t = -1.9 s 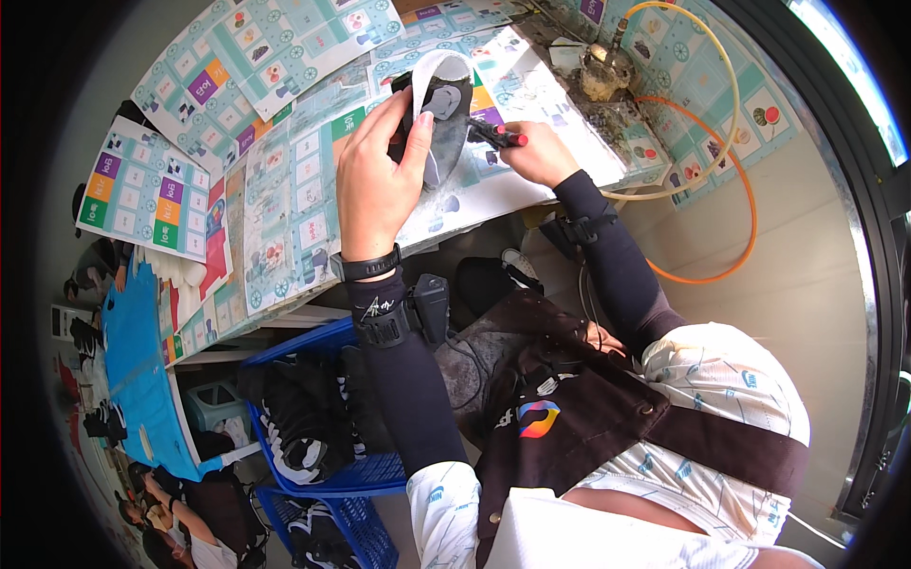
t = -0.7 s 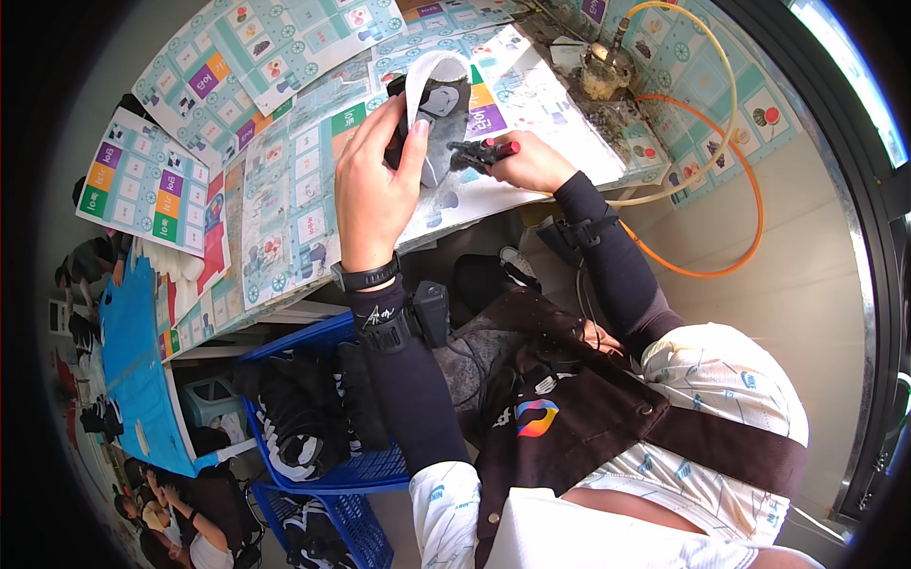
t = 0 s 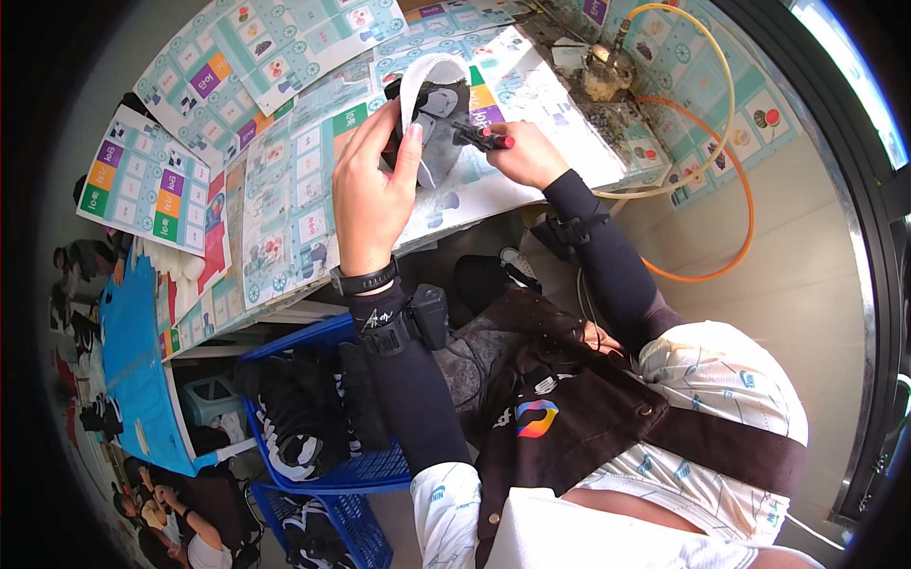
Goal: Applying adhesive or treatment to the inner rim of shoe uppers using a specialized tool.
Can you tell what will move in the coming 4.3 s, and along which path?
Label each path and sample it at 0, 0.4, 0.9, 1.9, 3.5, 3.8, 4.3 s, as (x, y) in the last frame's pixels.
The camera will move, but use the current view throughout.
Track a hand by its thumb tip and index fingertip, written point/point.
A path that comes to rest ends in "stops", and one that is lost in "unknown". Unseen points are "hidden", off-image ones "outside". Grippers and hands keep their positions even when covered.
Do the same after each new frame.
black and white shoe upper: (433, 118) (432, 118) (427, 123) (423, 131) (424, 135) (420, 144) (418, 147)
black and red adhesive spray gun: (483, 138) (483, 136) (478, 135) (471, 140) (492, 135) (485, 148) (470, 154)
left hand: (418, 124)/(401, 104) (416, 124)/(398, 104) (406, 133)/(391, 109) (398, 157)/(383, 130) (404, 162)/(386, 130) (391, 174)/(375, 145) (388, 189)/(372, 159)
right hand: (494, 144)/(488, 140) (493, 144)/(487, 139) (490, 144)/(484, 138) (485, 145)/(481, 146) (493, 148)/(496, 133) (491, 155)/(488, 153) (483, 164)/(479, 161)

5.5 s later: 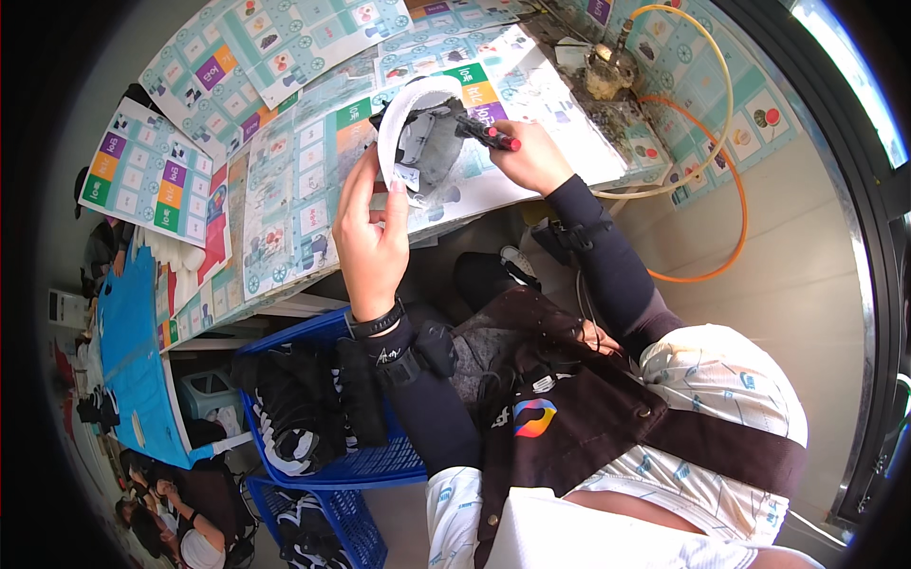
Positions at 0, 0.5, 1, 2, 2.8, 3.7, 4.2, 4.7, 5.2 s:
black and white shoe upper: (423, 138) (427, 122) (427, 120) (397, 139) (133, 330) hidden hidden hidden hidden
black and red adhesive spray gun: (487, 135) (489, 136) (489, 145) (461, 159) (532, 137) stops
black and white shoe upper: hidden hidden hidden hidden (364, 350) (414, 351) (400, 361) (381, 382) (371, 392)
left hand: (397, 176)/(379, 145) (411, 146)/(387, 117) (406, 145)/(384, 119) (364, 137)/(332, 118) (189, 340)/(194, 338) (407, 344)/(406, 340) (394, 361)/(392, 355) (373, 381)/(367, 365) (359, 386)/(352, 382)
right hand: (498, 144)/(492, 140) (503, 147)/(499, 141) (503, 154)/(503, 145) (478, 176)/(471, 173) (495, 222)/(466, 199) (481, 290)/(461, 283) (476, 295)/(454, 290) (463, 303)/(440, 299) (458, 309)/(434, 307)

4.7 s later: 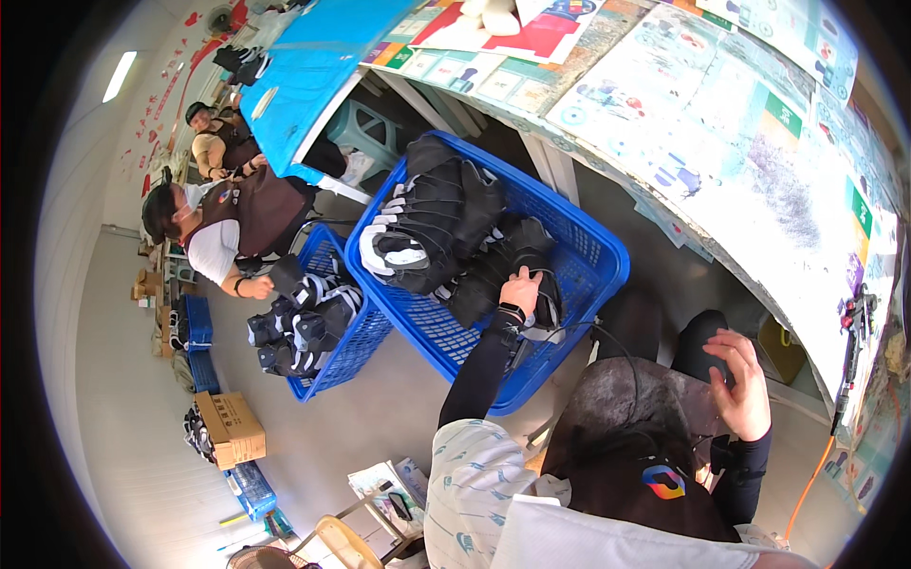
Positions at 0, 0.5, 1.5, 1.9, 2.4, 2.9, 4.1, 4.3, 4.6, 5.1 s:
black and white shoe upper: (541, 299) (527, 300) (647, 315) (678, 375) hidden hidden hidden hidden (798, 438) (655, 367)
left hand: (530, 286)/(540, 269) (516, 276)/(513, 267) (650, 366)/(674, 331) (666, 387)/(672, 370) (751, 428)/(761, 426) (778, 442)/(788, 440) (780, 410)/(794, 408) (746, 357)/(766, 343) (673, 428)/(663, 323) (577, 368)/(580, 325)
right hand: (718, 372)/(712, 350) (716, 377)/(710, 355) (681, 350)/(682, 312) (714, 388)/(723, 368) (731, 404)/(731, 398) (767, 392)/(768, 380) (808, 403)/(822, 388) (796, 422)/(818, 404) (807, 426)/(841, 405) (750, 357)/(768, 320)

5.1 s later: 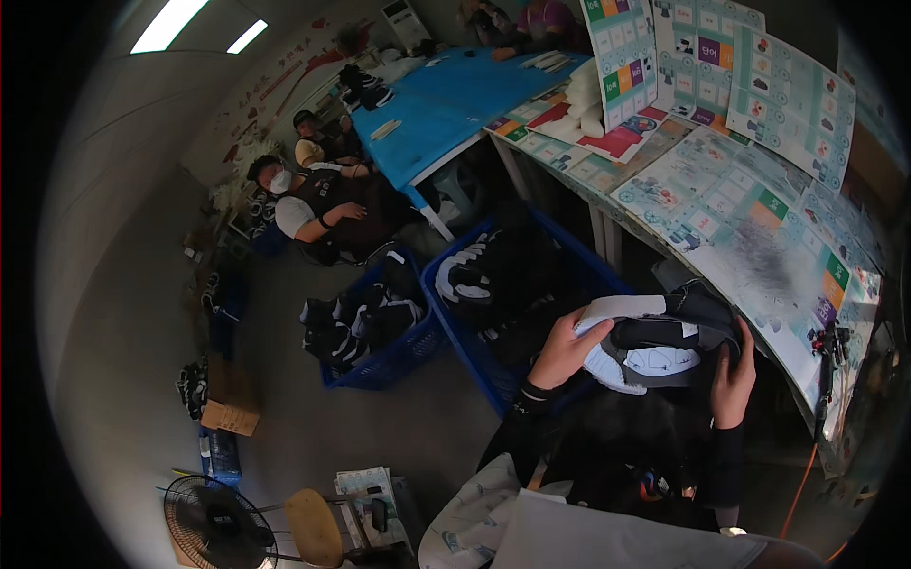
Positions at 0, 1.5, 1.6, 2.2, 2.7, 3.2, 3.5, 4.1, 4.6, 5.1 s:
black and red adhesive spray gun: (830, 353) (843, 331) (833, 329) (822, 332) (815, 328) (818, 321) stops
black and white shoe upper: (658, 341) (794, 232) (809, 242) (830, 293) (827, 289) (824, 284) (819, 284) stops
left hand: (607, 321)/(612, 300) (813, 201)/(797, 198) (827, 201)/(816, 185) (855, 274)/(839, 253) (856, 269)/(833, 245) (838, 268)/(822, 251) (826, 266)/(814, 248) (823, 263)/(813, 246) (820, 268)/(809, 248) (821, 274)/(811, 251)
right hand: (728, 349)/(738, 318) (839, 338)/(844, 344) (824, 353)/(828, 341) (815, 351)/(809, 356) (812, 345)/(804, 347) (813, 338)/(811, 333) stops

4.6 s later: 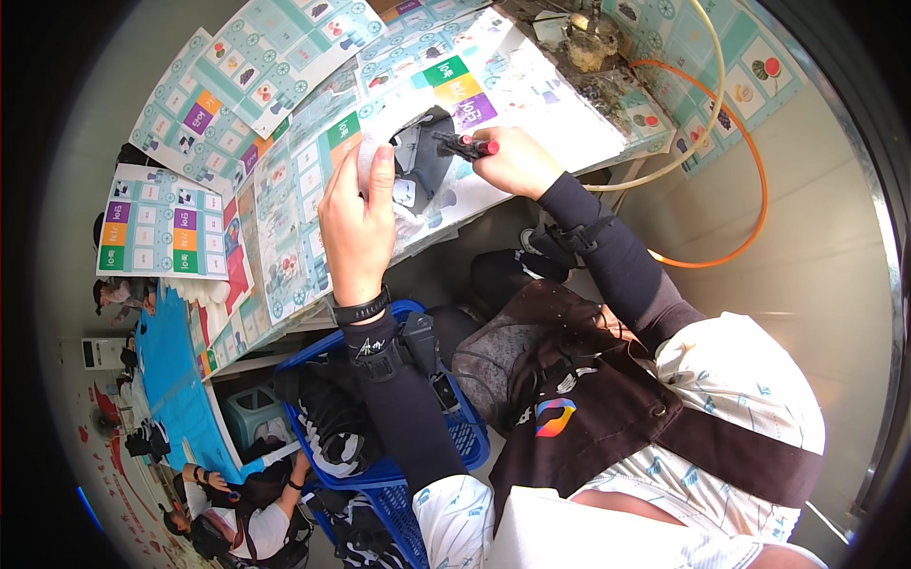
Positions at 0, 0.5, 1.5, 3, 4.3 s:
left hand: (387, 147)/(369, 144) (392, 152)/(371, 145) (393, 151)/(370, 145) (384, 180)/(367, 166) (395, 217)/(364, 184)
right hand: (478, 154)/(474, 147) (481, 154)/(477, 156) (482, 151)/(480, 157) (472, 161)/(465, 154) (492, 168)/(484, 157)

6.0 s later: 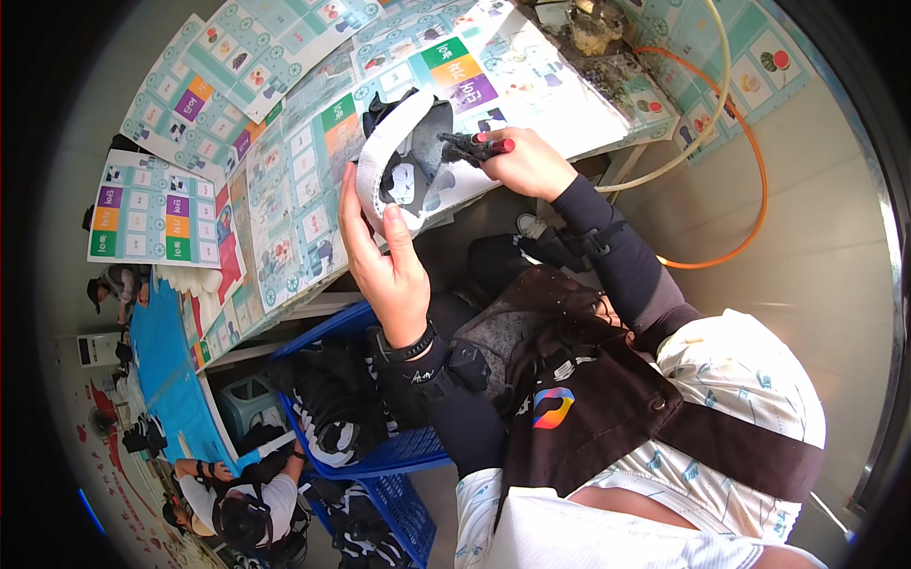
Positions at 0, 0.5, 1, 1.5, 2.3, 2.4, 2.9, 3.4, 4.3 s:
black and red adhesive spray gun: (475, 148) (470, 158) (459, 157) (457, 157) (462, 160) (460, 166) (468, 135) (462, 125) (463, 118)
black and white shoe upper: hidden (406, 159) (404, 160) (402, 161) (403, 163) (402, 159) (400, 136) (410, 104) (411, 98)
right hand: (493, 168)/(496, 170) (484, 170)/(481, 161) (479, 173)/(476, 161) (476, 164)/(480, 168) (480, 175)/(478, 166) (482, 180)/(477, 168) (479, 146)/(473, 129) (481, 133)/(477, 129) (480, 128)/(476, 126)

